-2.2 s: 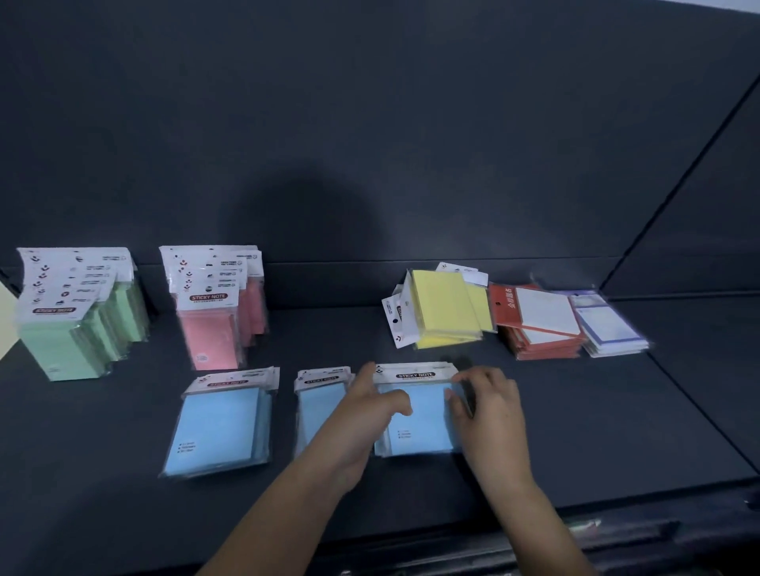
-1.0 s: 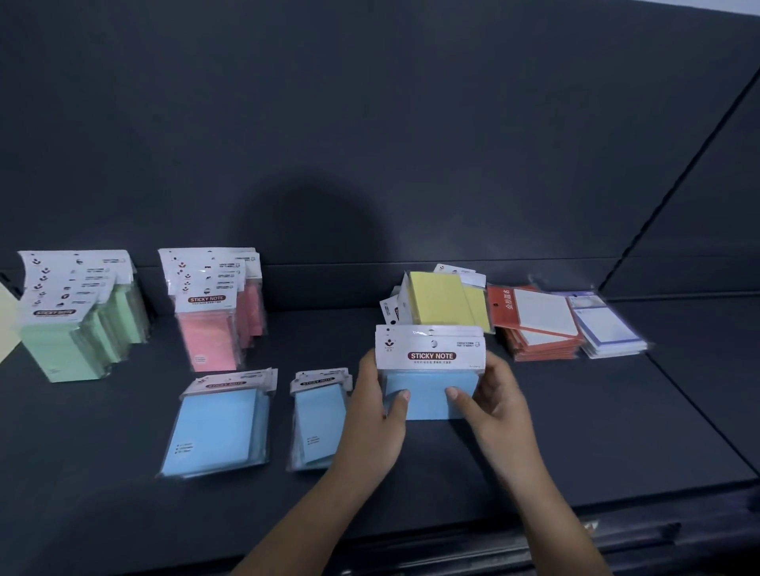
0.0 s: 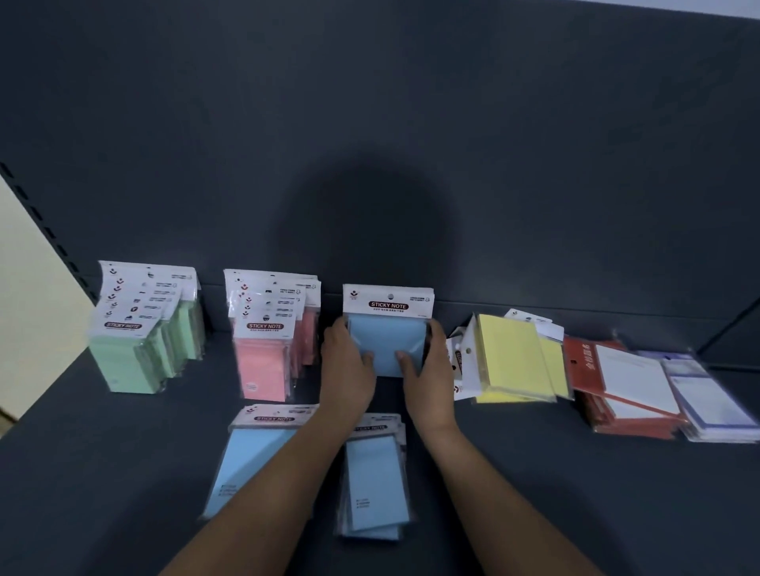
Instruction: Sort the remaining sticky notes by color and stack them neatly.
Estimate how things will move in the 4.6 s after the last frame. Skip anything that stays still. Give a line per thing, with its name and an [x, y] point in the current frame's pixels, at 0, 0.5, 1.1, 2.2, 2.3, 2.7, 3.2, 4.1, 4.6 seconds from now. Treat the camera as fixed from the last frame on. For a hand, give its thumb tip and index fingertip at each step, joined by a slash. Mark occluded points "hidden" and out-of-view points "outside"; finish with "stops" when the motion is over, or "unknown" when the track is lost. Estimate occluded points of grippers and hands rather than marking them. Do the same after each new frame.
stack of wide blue sticky note packs: [387, 331] [388, 331] [407, 303] stops
stack of medium blue sticky note packs: [252, 451] [252, 451] [278, 452] [344, 372] [365, 364] [388, 355] [384, 347] [398, 330] [398, 330]
left hand: [366, 352]/[351, 317] [365, 356]/[343, 319] [250, 435]/[227, 418] [333, 398]/[311, 341] [356, 387]/[338, 324] [368, 372]/[352, 330] [362, 379]/[352, 355] [374, 434]/[352, 440] [371, 444]/[365, 413]
right hand: [400, 350]/[420, 316] [398, 356]/[427, 321] [314, 442]/[305, 415] [367, 380]/[369, 352] [386, 376]/[393, 351] [405, 361]/[417, 337] [406, 382]/[413, 341] [388, 434]/[412, 471] [390, 443]/[390, 434]

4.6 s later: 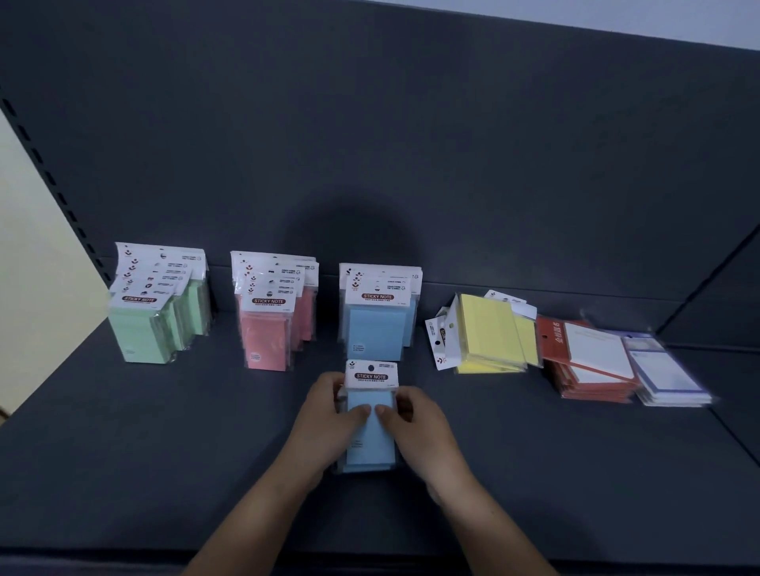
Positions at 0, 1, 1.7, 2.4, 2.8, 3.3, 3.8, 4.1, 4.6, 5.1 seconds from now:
stack of narrow blue sticky note packs: [370, 417] [370, 347] [376, 342] stops
wide yellow sticky note pack: [489, 330] [489, 330] [489, 330] [489, 330] [491, 328] [498, 372] [469, 393] [436, 425] [396, 423] [396, 423]
wide yellow sticky note pack: hidden hidden hidden hidden [492, 328] [492, 328] [492, 328] [492, 328] [492, 328] [472, 343]
left hand: [364, 403]/[358, 377] [358, 354]/[337, 329] [357, 364]/[346, 349] [455, 341]/[448, 338] [467, 332]/[468, 350] [478, 347]/[470, 329] [481, 387]/[477, 379] [409, 405]/[415, 374] [470, 335]/[459, 319] [461, 331]/[455, 324]
right hand: [380, 402]/[380, 396] [382, 363]/[408, 321] [389, 362]/[395, 341] [486, 374]/[468, 353] [523, 376]/[512, 344] [511, 357]/[519, 337] [476, 371]/[451, 375] [445, 410]/[443, 383] [520, 373]/[517, 376] [516, 381]/[517, 386]

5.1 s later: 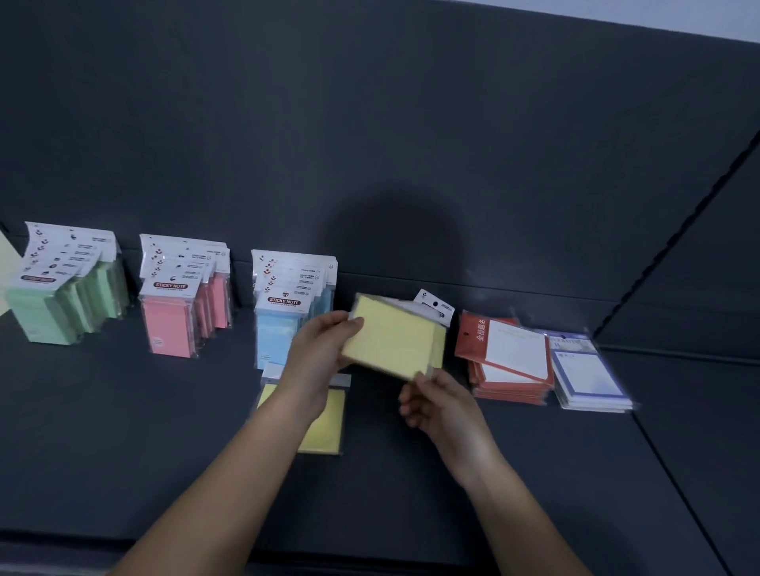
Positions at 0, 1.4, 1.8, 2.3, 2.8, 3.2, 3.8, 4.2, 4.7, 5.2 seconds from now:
wide yellow sticky note pack: [391, 337] [283, 430] [271, 427] stops
narrow yellow sticky note pack: [436, 329] [436, 329] [436, 329] [445, 362] [377, 444] [373, 445] [373, 445] hidden hidden hidden
narrow yellow sticky note pack: [379, 324] [379, 324] [379, 324] [379, 324] [379, 324] [379, 324] [391, 355] [375, 436] [373, 450] [373, 450]
left hand: [358, 323]/[354, 315] [271, 421]/[253, 394] [392, 386]/[396, 381] [436, 378]/[440, 390] [368, 432]/[358, 377] [379, 388]/[376, 338] [387, 356]/[381, 334] [376, 419]/[376, 385] [382, 384]/[372, 348] [359, 328]/[359, 316]
right hand: [413, 376]/[410, 381] [313, 435]/[313, 405] [424, 392]/[419, 379] [448, 408]/[444, 397] [384, 419]/[407, 425] [409, 377]/[407, 372] [410, 354]/[412, 348] [388, 415]/[395, 392] [413, 379]/[415, 353] [410, 373]/[412, 350]

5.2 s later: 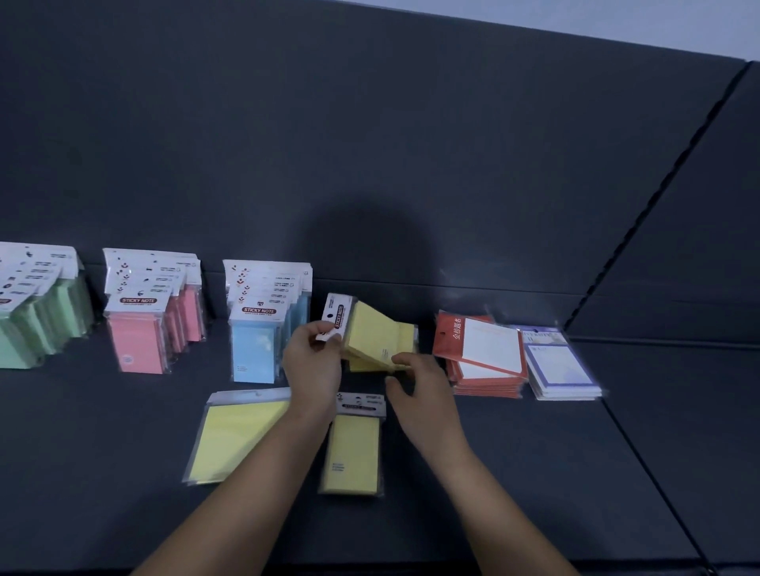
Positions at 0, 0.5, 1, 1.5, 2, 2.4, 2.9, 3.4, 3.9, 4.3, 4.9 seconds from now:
medium yellow sticky note pack: [370, 333] [443, 442] [446, 451] [438, 458] [438, 458] [438, 458] [438, 458] [438, 458] [438, 458] [438, 458] hidden
wide yellow sticky note pack: [404, 341] [404, 341] [404, 341] [384, 329] [379, 341] [322, 387] [241, 422] [243, 430] stops
medium yellow sticky note pack: hidden hidden hidden hidden hidden hidden [367, 342] [367, 342] [366, 344] [406, 388] [445, 446]
left hand: [336, 333]/[335, 322] [407, 392]/[405, 364] [387, 372]/[374, 330] [362, 329]/[358, 321] [349, 347]/[356, 298] [299, 363]/[298, 314] [226, 395]/[214, 354] [275, 392]/[280, 357] [347, 335]/[341, 330] [380, 387]/[399, 342] [449, 453]/[449, 422]
right hand: [389, 375]/[390, 353] [434, 400]/[451, 386] [438, 406]/[439, 392] [372, 370]/[385, 338] [387, 344]/[402, 320] [364, 365]/[369, 323] [287, 398]/[276, 373] [351, 378]/[347, 354] [391, 371]/[391, 352] [432, 364]/[435, 352] [461, 428]/[458, 410]

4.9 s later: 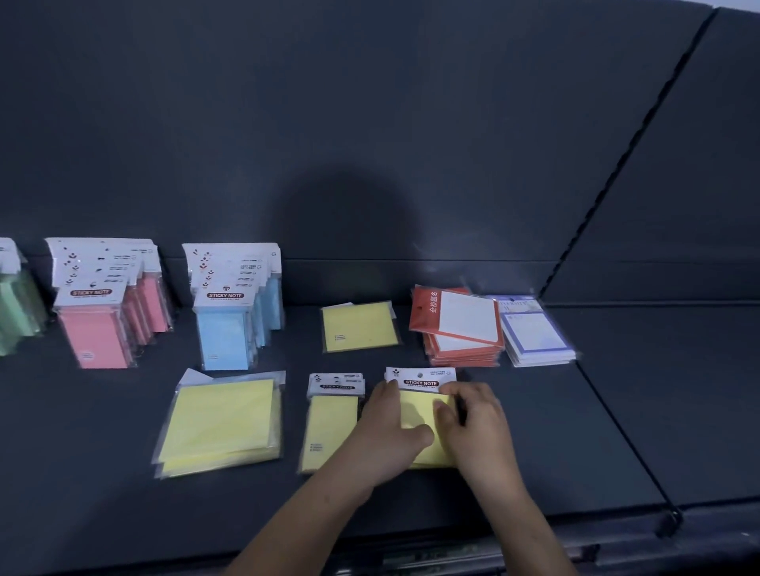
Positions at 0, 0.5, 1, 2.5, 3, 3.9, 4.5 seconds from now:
wide yellow sticky note pack: [359, 327] [359, 327] [357, 325] [167, 439] [153, 438] [90, 464] [274, 308]
left hand: [427, 425]/[426, 395] [427, 401]/[397, 339] [354, 341]/[335, 323] [200, 403]/[173, 379] [199, 408]/[206, 391] [178, 446]/[147, 405] [302, 314]/[275, 270]
right hand: [440, 399]/[437, 382] [437, 394]/[437, 372] [362, 351]/[373, 328] [256, 390]/[263, 356] [253, 390]/[266, 346] [209, 426]/[224, 348] [333, 309]/[354, 246]

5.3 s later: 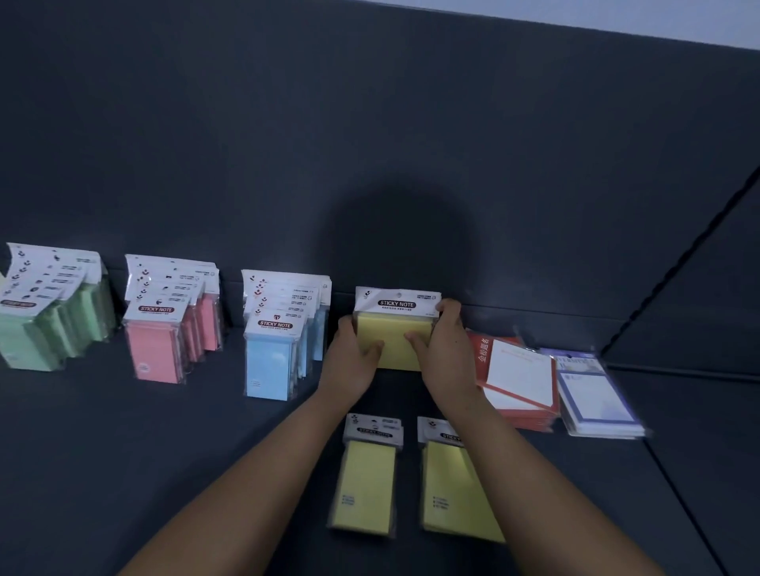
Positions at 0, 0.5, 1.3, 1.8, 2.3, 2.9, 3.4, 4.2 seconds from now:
narrow yellow sticky note pack: [367, 479] [367, 479] [367, 479] [367, 479] [367, 479] [367, 479] [373, 488] [392, 364]
medium yellow sticky note pack: [457, 483] [457, 483] [462, 481] [415, 373] [395, 352] [393, 348] [399, 312] [399, 312]
wide yellow sticky note pack: [395, 330] [400, 295] stops
left hand: [381, 339]/[362, 321] [378, 362]/[356, 328] [447, 464]/[438, 413] [395, 362]/[385, 319] [376, 370]/[364, 319] [353, 387]/[348, 371] [376, 458]/[360, 449] [374, 389]/[370, 346]
right hand: [410, 333]/[434, 305] [444, 343]/[446, 336] [481, 466]/[477, 463] [435, 374]/[438, 346] [411, 365]/[424, 332] [410, 375]/[422, 344] [387, 459]/[393, 488] [403, 377]/[410, 349]

